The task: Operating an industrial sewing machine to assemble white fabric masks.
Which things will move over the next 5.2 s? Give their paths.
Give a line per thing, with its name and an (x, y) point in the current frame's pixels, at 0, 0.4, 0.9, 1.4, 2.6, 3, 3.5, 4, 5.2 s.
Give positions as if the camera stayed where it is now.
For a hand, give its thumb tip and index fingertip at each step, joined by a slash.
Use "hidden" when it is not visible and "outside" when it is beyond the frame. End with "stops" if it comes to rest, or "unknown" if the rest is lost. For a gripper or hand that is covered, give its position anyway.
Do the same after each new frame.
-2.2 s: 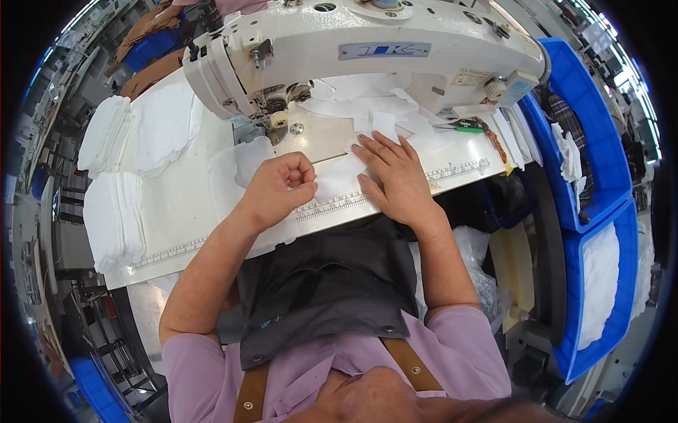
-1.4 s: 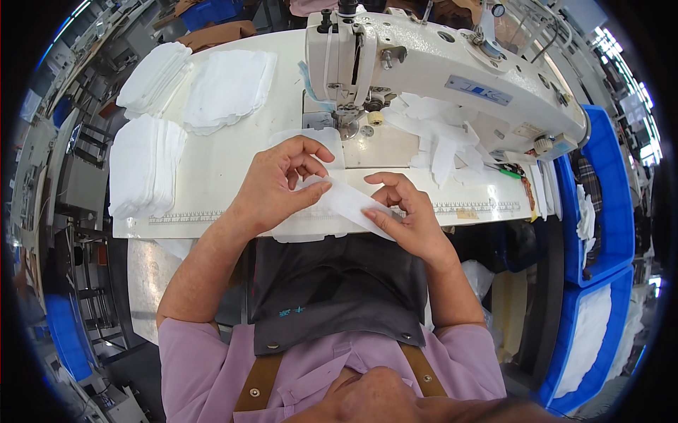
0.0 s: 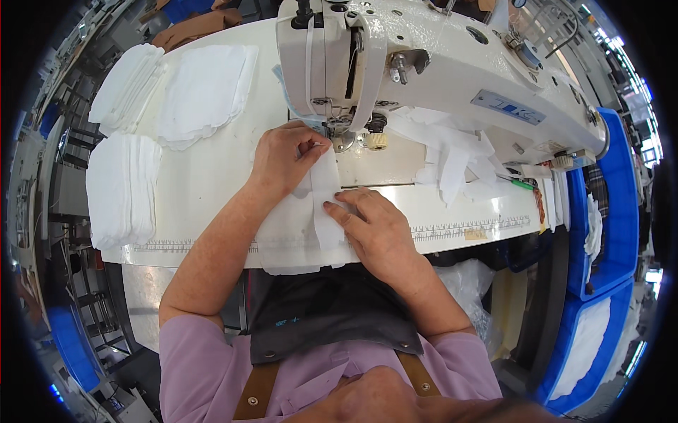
white fabric panel: (297, 207) (296, 209) (292, 190) (292, 186) (295, 186) (296, 176) (290, 132) (278, 109) (205, 91)
white fabric strip: (326, 197) (328, 198) (324, 186) (321, 184) (326, 188) (324, 178) (315, 137) (303, 110) hidden
left hand: (322, 151)/(322, 144) (325, 161)/(330, 146) (320, 162)/(329, 138) (316, 175)/(323, 149) (320, 240)/(329, 224) (323, 204)/(329, 174) (322, 162)/(324, 137) (293, 85)/(271, 74) (126, 157)/(117, 150)
right hand: (348, 230)/(332, 206) (347, 229)/(332, 207) (343, 213)/(327, 190) (340, 211)/(329, 187) (345, 258)/(345, 232) (346, 245)/(344, 225) (343, 197)/(342, 179) (341, 174)/(342, 154) (353, 167)/(344, 155)

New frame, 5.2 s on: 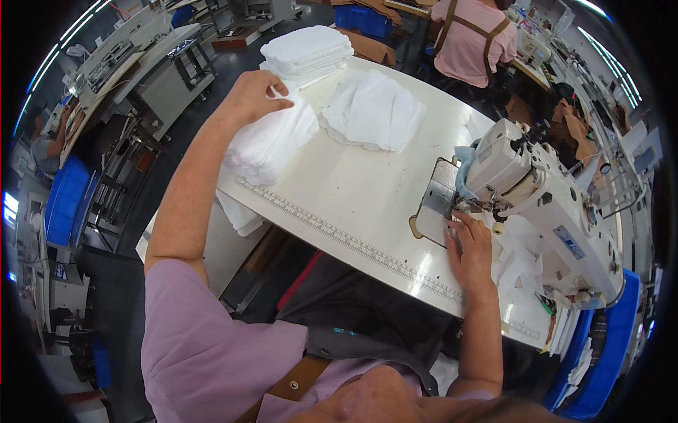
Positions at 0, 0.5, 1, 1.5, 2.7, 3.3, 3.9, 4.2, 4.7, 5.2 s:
white fabric panel: (270, 129) (265, 124) (262, 121) (255, 67) (419, 235) stops
white fabric strip: hidden hidden hidden hidden (504, 262) (446, 275) (422, 251) (413, 243) stops
left hand: (286, 108)/(280, 95) (254, 127)/(254, 124) (255, 108)/(257, 108) (238, 27)/(248, 24) (425, 257)/(435, 237) (445, 278)/(451, 260) (435, 234)/(438, 232) (430, 206)/(426, 203) stops
right hand: (450, 238)/(452, 226) (345, 222)/(339, 202) (281, 125)/(286, 128) (295, 150)/(307, 139) (507, 276)/(520, 266) (472, 292)/(488, 269) (419, 279)/(421, 260) (415, 274)/(414, 250) stops

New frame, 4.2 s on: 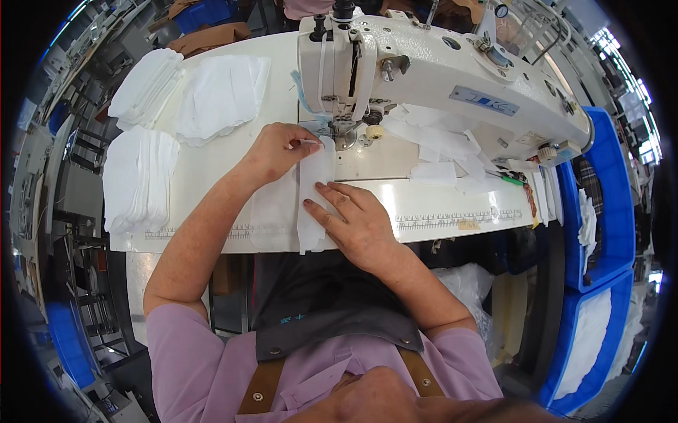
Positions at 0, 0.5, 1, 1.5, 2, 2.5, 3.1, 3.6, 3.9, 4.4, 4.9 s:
white fabric panel: (288, 197) (294, 188) (295, 189) (301, 187) (301, 180) (303, 177) (306, 181) (304, 177) (301, 163) (297, 126) (287, 109)
white fabric strip: (315, 195) (320, 189) (320, 190) (325, 186) (327, 178) (329, 171) (329, 180) (330, 177) (328, 165) (323, 133) (312, 112)
left hand: (316, 148)/(312, 146) (324, 148)/(315, 142) (324, 149)/(315, 144) (323, 162)/(327, 150) (327, 150)/(331, 137) (323, 217)/(333, 189) (323, 222)/(331, 216) (323, 221)/(330, 206) (324, 192)/(333, 168) (325, 159)/(331, 139) (297, 93)/(279, 83)
right hand: (331, 224)/(313, 203) (338, 221)/(318, 195) (339, 221)/(323, 195) (344, 218)/(330, 196) (346, 205)/(332, 183) (339, 208)/(335, 183) (344, 255)/(343, 226) (347, 237)/(346, 219) (348, 221)/(346, 207) (344, 180)/(345, 159) (346, 170)/(344, 153)

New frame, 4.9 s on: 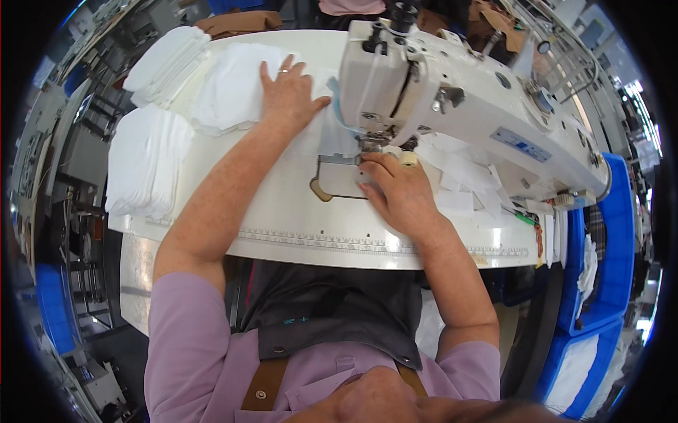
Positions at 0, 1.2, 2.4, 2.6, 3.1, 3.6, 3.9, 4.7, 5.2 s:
white fabric panel: (312, 111) (248, 87) stops
white fabric panel: hidden (135, 169) (68, 125) (87, 114) (291, 199) (323, 206) (322, 207) (314, 220) (314, 220)
white fabric strip: hidden hidden hidden hidden hidden (449, 202) (447, 202) (406, 259) (336, 219)
left hand: (325, 96)/(308, 81) (200, 110)/(187, 105) (44, 140)/(47, 138) (62, 111)/(71, 101) (321, 227)/(326, 198) (350, 232)/(356, 184) (360, 236)/(368, 200) (395, 253)/(401, 220) (334, 166)/(330, 158)
right hand: (365, 187)/(367, 169) (384, 183)/(377, 170) (153, 194)/(152, 163) (163, 199)/(160, 164) (418, 224)/(427, 203) (451, 214)/(461, 196) (446, 215)/(459, 192) (414, 258)/(427, 253) (352, 265)/(330, 238)

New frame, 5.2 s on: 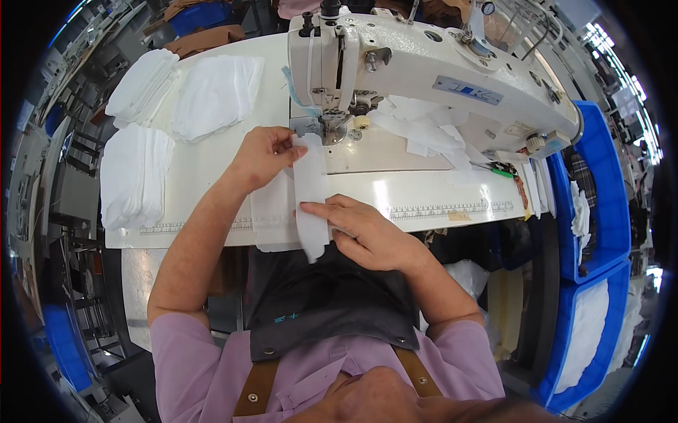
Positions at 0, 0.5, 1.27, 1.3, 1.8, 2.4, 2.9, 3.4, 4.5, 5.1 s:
white fabric panel: (284, 195) (284, 187) (286, 185) (285, 185) (290, 178) (289, 176) (292, 172) (293, 176) (293, 164) (292, 122)
white fabric strip: (311, 196) (316, 186) (315, 181) (314, 181) (317, 174) (317, 167) (319, 170) (318, 174) (319, 164) (317, 131)
left hand: (303, 150)/(299, 145) (312, 149)/(303, 146) (308, 150)/(306, 130) (308, 148)/(304, 130) (319, 162)/(321, 137) (317, 158)/(319, 135) (305, 206)/(314, 196) (304, 218)/(317, 206) (317, 184)/(322, 160) (315, 149)/(319, 134)
right hand: (332, 234)/(306, 210) (333, 212)/(315, 194) (332, 213)/(321, 200) (331, 213)/(321, 200) (336, 203)/(325, 188) (334, 198)/(324, 182) (336, 213)/(336, 192) (330, 241)/(331, 217) (337, 220)/(335, 203) (334, 173)/(334, 148)

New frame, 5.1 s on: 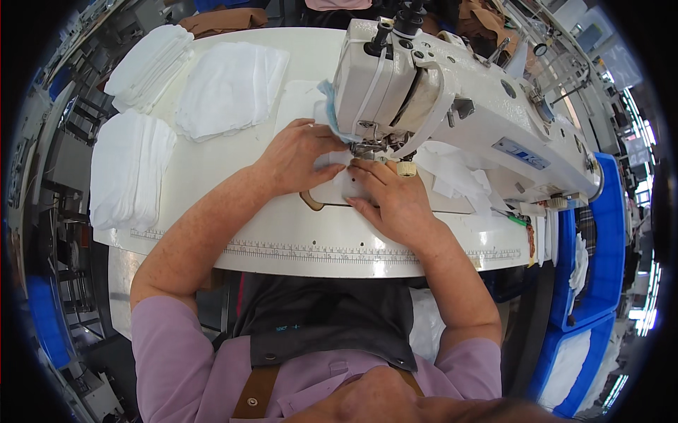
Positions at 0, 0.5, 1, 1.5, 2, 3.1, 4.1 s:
white fabric panel: (312, 135) (297, 117) (245, 78) (233, 87) (225, 88) stops
white fabric strip: (339, 150) (323, 122) (274, 75) hidden hidden hidden hidden
white fabric panel: hidden hidden hidden hidden (133, 160) (133, 153) (84, 78)
left hand: (333, 169)/(339, 152) (305, 99)/(284, 86) (227, 55)/(220, 50) (274, 101)/(263, 73) (137, 161)/(124, 156) (126, 170)/(127, 172) unknown
right hand: (352, 201)/(356, 173) (354, 196)/(356, 170) (359, 204)/(355, 181) (365, 198)/(358, 178) (366, 184)/(359, 170) (150, 205)/(148, 183) (144, 193)/(145, 150)

